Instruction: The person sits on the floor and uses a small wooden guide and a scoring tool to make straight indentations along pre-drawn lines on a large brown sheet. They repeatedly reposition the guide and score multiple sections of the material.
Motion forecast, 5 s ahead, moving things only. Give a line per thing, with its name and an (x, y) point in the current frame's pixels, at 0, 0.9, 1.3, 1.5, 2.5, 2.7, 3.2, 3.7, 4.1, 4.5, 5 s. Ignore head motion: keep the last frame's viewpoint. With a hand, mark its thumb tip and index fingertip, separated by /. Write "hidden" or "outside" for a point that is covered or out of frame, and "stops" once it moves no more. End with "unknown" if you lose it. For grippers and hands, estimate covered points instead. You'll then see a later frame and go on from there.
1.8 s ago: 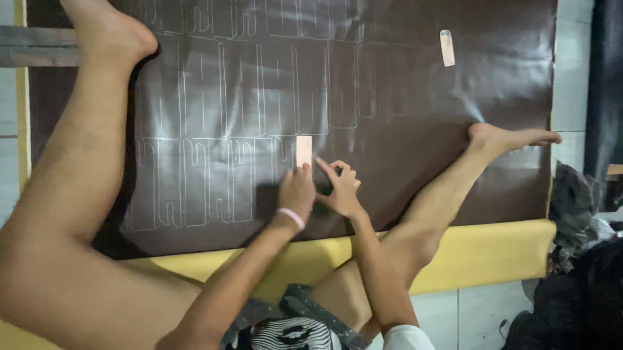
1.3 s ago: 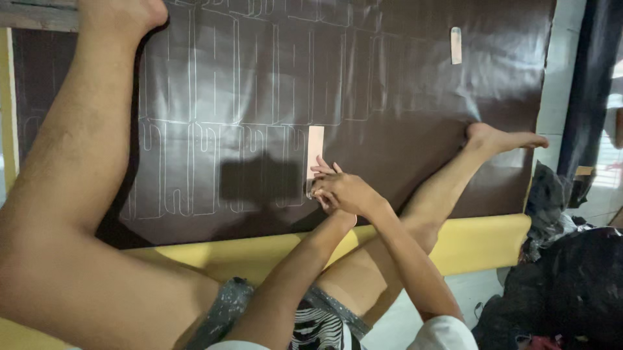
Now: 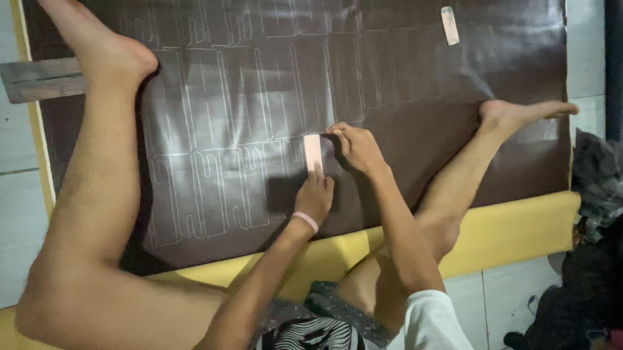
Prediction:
long pale slotted guide strip: (314, 165) (313, 162) (312, 164) (312, 162) (309, 164) (308, 163) (309, 162) (310, 165) (287, 174) (319, 191) (334, 181)
thin scoring tool: (326, 133) (325, 200) (322, 183) (324, 190) (329, 185) (328, 184) (325, 189) (322, 184) (361, 185) hidden hidden
left hand: (327, 189)/(327, 177) (309, 198)/(316, 180) (308, 199)/(316, 180) (308, 200)/(315, 180) (305, 201)/(312, 179) (306, 201)/(312, 179) (308, 202)/(314, 181) (308, 202)/(317, 177) (304, 196)/(296, 175) (317, 175)/(308, 168) (320, 198)/(311, 167)
right hand: (336, 131)/(330, 130) (345, 210)/(333, 200) (335, 189)/(325, 181) (340, 201)/(328, 191) (342, 189)/(334, 183) (338, 188)/(331, 183) (334, 194)/(326, 193) (331, 190)/(323, 187) (382, 181)/(370, 181) (400, 179)/(391, 180) (341, 214)/(345, 180)

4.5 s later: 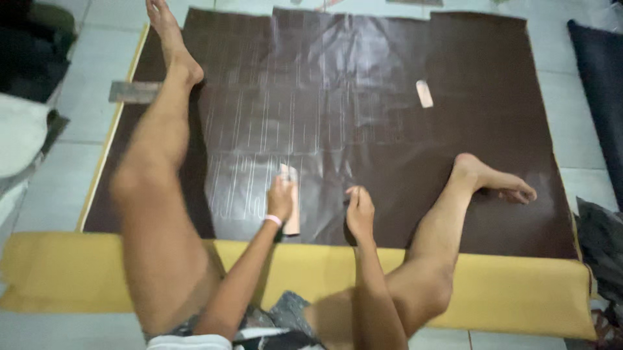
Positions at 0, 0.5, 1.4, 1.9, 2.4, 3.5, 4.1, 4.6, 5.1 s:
long pale slotted guide strip: (291, 199) (305, 191) (302, 173) (301, 173) (305, 179) (304, 176) (304, 172) stops
thin scoring tool: hidden hidden hidden hidden hidden (303, 144) (308, 142) (311, 204) (317, 187)
left hand: (291, 184)/(285, 178) (289, 202)/(286, 175) (295, 198)/(295, 169) (293, 199)/(294, 168) (308, 208)/(311, 194) (301, 182)/(302, 171) (298, 199)/(306, 159) stops
right hand: (355, 190)/(349, 192) (306, 222)/(315, 193) (298, 206)/(310, 179) (298, 206)/(310, 180) (302, 182)/(299, 177) (309, 146)/(305, 144) (317, 141)/(314, 140) (320, 209)/(314, 204) (330, 195)/(322, 187)

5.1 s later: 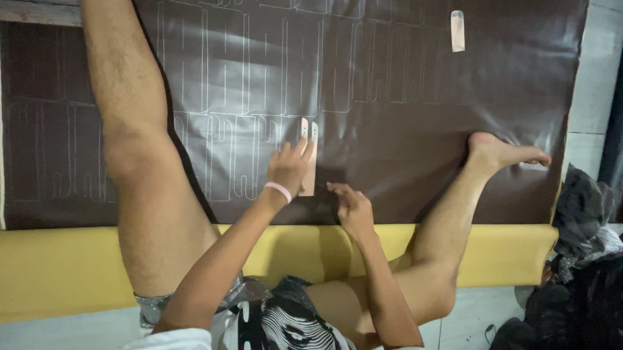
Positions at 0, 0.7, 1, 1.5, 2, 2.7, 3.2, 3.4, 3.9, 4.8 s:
long pale slotted guide strip: (309, 158) (308, 157) (308, 156) (307, 156) (308, 156) (273, 164) (328, 161) (331, 160) (334, 160) (328, 156)
thin scoring tool: (327, 185) (322, 134) (321, 130) (312, 132) (317, 132) (371, 179) hidden hidden hidden hidden
left hand: (299, 185)/(310, 143) (298, 175)/(310, 152) (295, 180)/(309, 150) (298, 184)/(309, 152) (299, 190)/(318, 155) (284, 165)/(266, 156) (328, 155)/(313, 135) (309, 174)/(307, 154) (314, 170)/(310, 148) (316, 180)/(319, 152)
right hand: (343, 196)/(333, 185) (335, 133)/(329, 131) (334, 131)/(328, 130) (324, 131)/(317, 130) (330, 135)/(323, 131) (389, 180)/(380, 181) (368, 182)/(369, 178) (342, 192)/(357, 167) (332, 197)/(343, 166) (327, 194)/(336, 164)

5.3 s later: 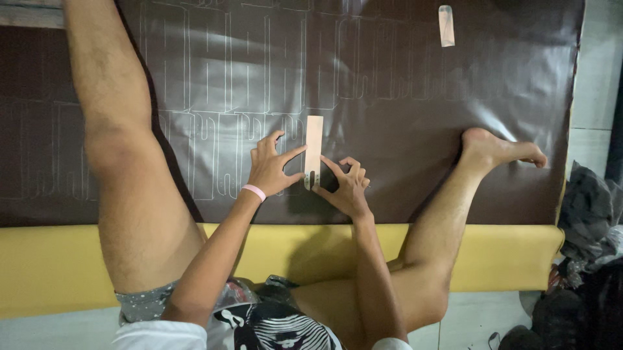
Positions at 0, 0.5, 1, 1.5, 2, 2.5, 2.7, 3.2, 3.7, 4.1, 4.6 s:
thin scoring tool: hidden hidden hidden hidden hidden (310, 118) (314, 116) (315, 153) (315, 188) (315, 168) (328, 186)
left hand: (303, 179)/(306, 149) (302, 185)/(305, 150) (317, 165)/(317, 145) (305, 179)/(319, 164) (306, 178)/(324, 163) (309, 178)/(331, 164) (306, 184)/(327, 163) (309, 176)/(316, 166) (305, 183)/(313, 168) (307, 184)/(313, 164) (303, 184)/(313, 171)
right hand: (314, 191)/(322, 161) (314, 190)/(323, 160) (321, 186)/(333, 154) (322, 185)/(312, 177) (316, 188)/(301, 184) (322, 121)/(314, 116) (324, 116)/(318, 114) (340, 159)/(332, 150) (332, 194)/(320, 187) (332, 172)/(322, 167) (342, 195)/(333, 186)

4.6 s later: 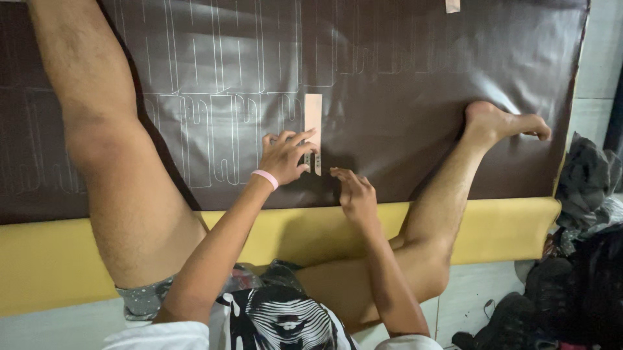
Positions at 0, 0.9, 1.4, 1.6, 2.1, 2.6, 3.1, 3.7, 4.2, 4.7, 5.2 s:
long pale slotted guide strip: (312, 133) (312, 134) (311, 132) (312, 132) (311, 132) (299, 131) (300, 146) (331, 138) (328, 136) stops
thin scoring tool: (330, 171) (325, 159) (316, 164) (317, 161) (318, 156) (339, 148) (366, 154) hidden hidden hidden hidden
left hand: (305, 170)/(314, 156) (307, 174)/(313, 154) (307, 174)/(312, 155) (306, 174)/(312, 155) (306, 173)/(314, 152) (296, 161)/(309, 145) (312, 133)/(300, 123) (320, 166)/(325, 127) (318, 167)/(322, 127) (316, 167)/(321, 127) (317, 168)/(316, 130)
right hand: (345, 180)/(335, 172) (341, 163)/(331, 158) (331, 165)/(322, 160) (332, 165)/(322, 158) (331, 160)/(326, 155) (357, 152)/(351, 149) (380, 151)/(372, 148) (327, 177)/(340, 143) stops

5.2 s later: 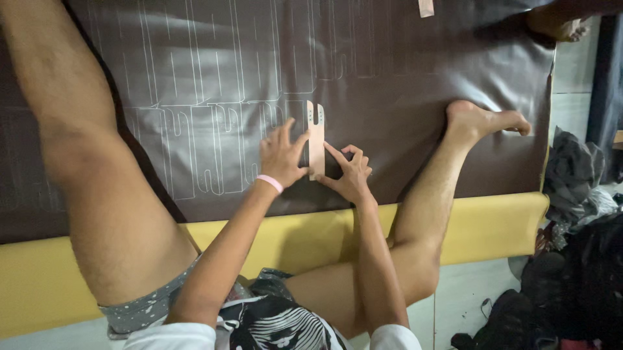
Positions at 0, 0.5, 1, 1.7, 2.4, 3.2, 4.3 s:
left hand: (309, 174)/(305, 137) (320, 176)/(324, 163) (318, 178)/(328, 160) (310, 159)/(315, 135) (305, 170)/(315, 121) (308, 172)/(320, 130) (303, 166)/(315, 133)
right hand: (319, 180)/(329, 147) (325, 179)/(313, 177) (320, 166)/(315, 162) (329, 126)/(322, 121) (338, 129)/(330, 122) (351, 146)/(341, 141) (327, 117)/(320, 114)

